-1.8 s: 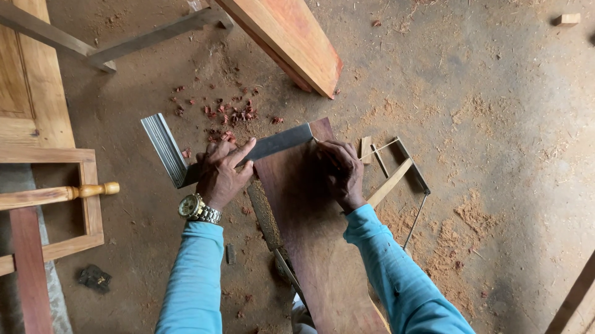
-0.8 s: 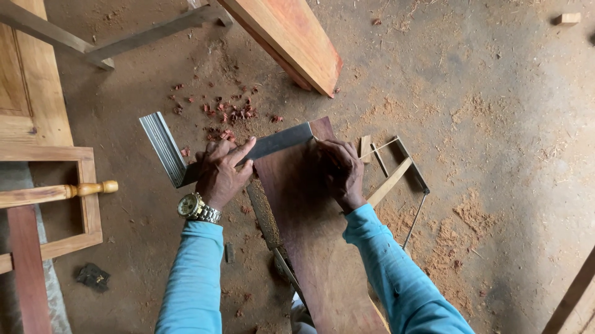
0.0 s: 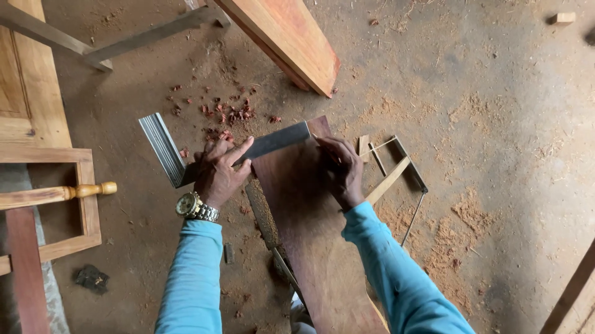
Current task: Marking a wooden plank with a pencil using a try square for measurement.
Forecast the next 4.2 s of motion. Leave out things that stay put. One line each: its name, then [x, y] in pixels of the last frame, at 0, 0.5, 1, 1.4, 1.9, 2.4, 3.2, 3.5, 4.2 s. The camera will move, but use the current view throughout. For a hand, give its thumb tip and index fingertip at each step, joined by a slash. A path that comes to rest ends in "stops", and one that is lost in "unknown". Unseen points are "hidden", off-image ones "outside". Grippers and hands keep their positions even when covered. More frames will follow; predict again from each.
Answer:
metal try square: [226, 160] [234, 188] [239, 196] [241, 195] [238, 196] [237, 196] [238, 196] [237, 196] [288, 194]
yellow pencil: [317, 139] [338, 176] [339, 182] [335, 182] [330, 182] [330, 181] [329, 179] [328, 180] hidden
left hand: [248, 164]/[251, 138] [253, 190]/[252, 168] [264, 199]/[269, 176] [263, 198]/[270, 177] [262, 200]/[269, 176] [261, 200]/[269, 176] [262, 200]/[269, 176] [261, 200]/[268, 177] [291, 171]/[251, 141]
right hand: [321, 160]/[319, 140] [347, 192]/[343, 178] [345, 199]/[343, 184] [345, 199]/[340, 182] [337, 200]/[335, 183] [335, 197]/[334, 183] [335, 196]/[332, 180] [335, 197]/[331, 181] [305, 248]/[297, 228]

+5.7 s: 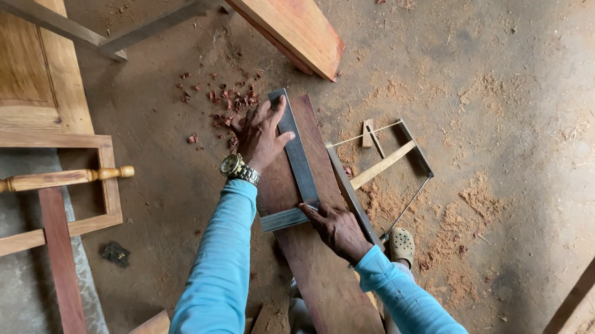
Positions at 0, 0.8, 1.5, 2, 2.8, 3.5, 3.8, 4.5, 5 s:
yellow pencil: [311, 208] [314, 205] [314, 205] [340, 188] [315, 171] [312, 169] [312, 167] [305, 149] [292, 108]
left hand: [293, 135]/[283, 95] [301, 151]/[285, 90] [302, 151]/[285, 91] [300, 152]/[282, 92] [301, 152]/[279, 92] [299, 152]/[281, 91] [300, 153]/[280, 92] [299, 151]/[279, 91] [281, 137]/[283, 96]
right hand: [320, 223]/[302, 203] [321, 220]/[304, 200] [321, 221]/[304, 201] [337, 200]/[334, 186] [322, 189]/[319, 171] [322, 189]/[316, 169] [320, 187]/[316, 170] [315, 168]/[310, 153] [297, 126]/[296, 110]

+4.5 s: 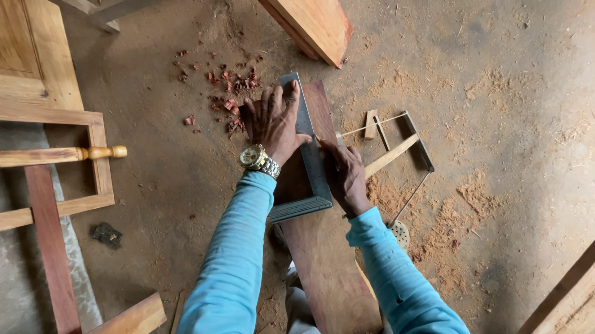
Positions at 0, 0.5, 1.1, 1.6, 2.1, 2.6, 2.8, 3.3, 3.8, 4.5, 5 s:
metal try square: [312, 161] [314, 165] [313, 164] [315, 164] [313, 165] [315, 167] [319, 178] [320, 195] [286, 193] [261, 236] [280, 278]
yellow pencil: [318, 139] [308, 95] [324, 157] [306, 92] [335, 170] [312, 201] [318, 215] [331, 247] [343, 275] [346, 264] [367, 269]
wide reddish wooden plank: [317, 228] [317, 228] [317, 228] [317, 228] [317, 228] [317, 228] [317, 228] [324, 235] [334, 227] [331, 226] [323, 215]
left hand: [309, 141]/[294, 77] [291, 126]/[297, 83] [312, 145]/[295, 80] [296, 123]/[296, 86] [310, 146]/[296, 83] [318, 160]/[299, 144] [329, 150]/[306, 137] [332, 190]/[316, 178] [298, 193]/[272, 179] [261, 241]/[264, 233] [285, 285]/[286, 280]
right hand: [327, 159]/[323, 143] [312, 115]/[311, 97] [331, 172]/[327, 158] [312, 108]/[309, 95] [337, 189]/[334, 177] [323, 224]/[309, 203] [317, 235]/[306, 220] [308, 291]/[297, 280] [345, 300]/[337, 281] [343, 289]/[340, 267] [360, 289]/[361, 272]

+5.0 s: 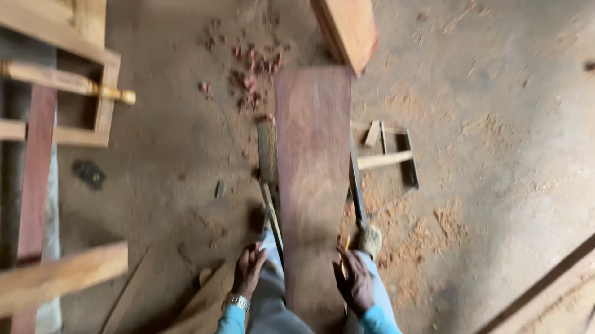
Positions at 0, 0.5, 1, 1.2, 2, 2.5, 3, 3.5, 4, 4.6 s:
metal try square: [259, 246] [273, 256] [274, 274] [275, 269] [283, 248] [311, 274] [305, 265] [301, 268] [279, 294] outside
yellow pencil: [347, 246] [364, 265] [359, 258] [428, 289] hidden hidden hidden hidden hidden hidden
wide reddish wooden plank: [314, 190] [304, 188] [304, 188] [315, 200] [288, 207] [367, 195] [340, 153] [324, 190] [336, 188] [324, 165]
left hand: [263, 253]/[264, 250] [281, 260]/[276, 257] [284, 280]/[278, 283] [286, 281]/[283, 287] [290, 264]/[281, 264] [320, 283]/[313, 280] [316, 276]/[311, 279] [311, 271]/[305, 282] [269, 280]/[284, 266] outside/[263, 310]
right hand: [337, 263]/[341, 248] [365, 269]/[361, 260] [364, 264]/[356, 259] [414, 297]/[422, 289] outside [391, 311]/[395, 303] [375, 270]/[372, 266] [366, 256]/[364, 255] [362, 255]/[363, 244] [351, 241]/[359, 232]

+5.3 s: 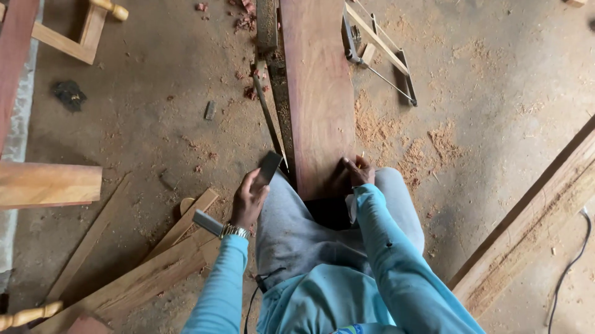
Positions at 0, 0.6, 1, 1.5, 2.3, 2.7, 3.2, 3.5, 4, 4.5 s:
metal try square: [253, 190] [235, 166] [230, 154] [238, 166] [228, 151] stops
yellow pencil: hidden [362, 153] [358, 158] [320, 174] [311, 167] [307, 162] [305, 157] stops
left hand: [268, 184]/[259, 168] [277, 162]/[287, 141] [281, 158]/[285, 139] [282, 154]/[283, 133] [287, 151]/[286, 139] stops
right hand: [345, 159]/[352, 157] [339, 162]/[355, 151] [340, 176]/[350, 163] [325, 180]/[323, 174] [315, 174]/[316, 168] [309, 170]/[309, 164] [309, 168]/[310, 159] [305, 169]/[306, 155] stops

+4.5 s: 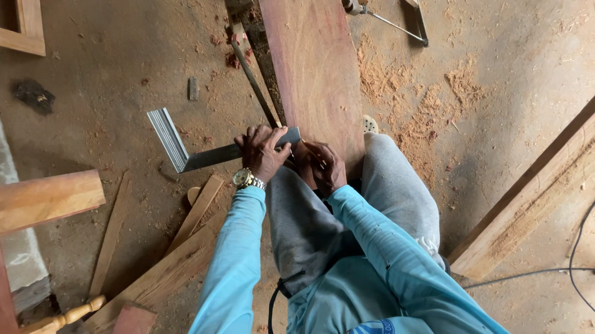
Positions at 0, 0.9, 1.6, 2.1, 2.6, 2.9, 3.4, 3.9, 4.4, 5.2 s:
metal try square: [222, 154] [223, 154] [236, 197] [240, 199] stops
yellow pencil: [305, 143] [305, 143] [318, 188] [319, 193] [318, 192] [318, 192] [317, 191] [318, 189] [318, 188] [326, 179]
left hand: [288, 143]/[284, 129] [288, 145]/[284, 131] [297, 190]/[294, 177] [300, 193]/[297, 180] [300, 193]/[297, 179] [301, 193]/[297, 180] [300, 192]/[297, 180] [300, 191]/[296, 179] [300, 192]/[297, 179] [294, 186]/[291, 171]
right hand: [315, 161]/[309, 144] [313, 164]/[308, 146] [321, 200]/[320, 188] [323, 207]/[318, 193] [322, 208]/[318, 193] [320, 206]/[316, 193] [319, 205]/[315, 192] [317, 205]/[314, 192] [317, 203]/[314, 191] [325, 199]/[322, 183]

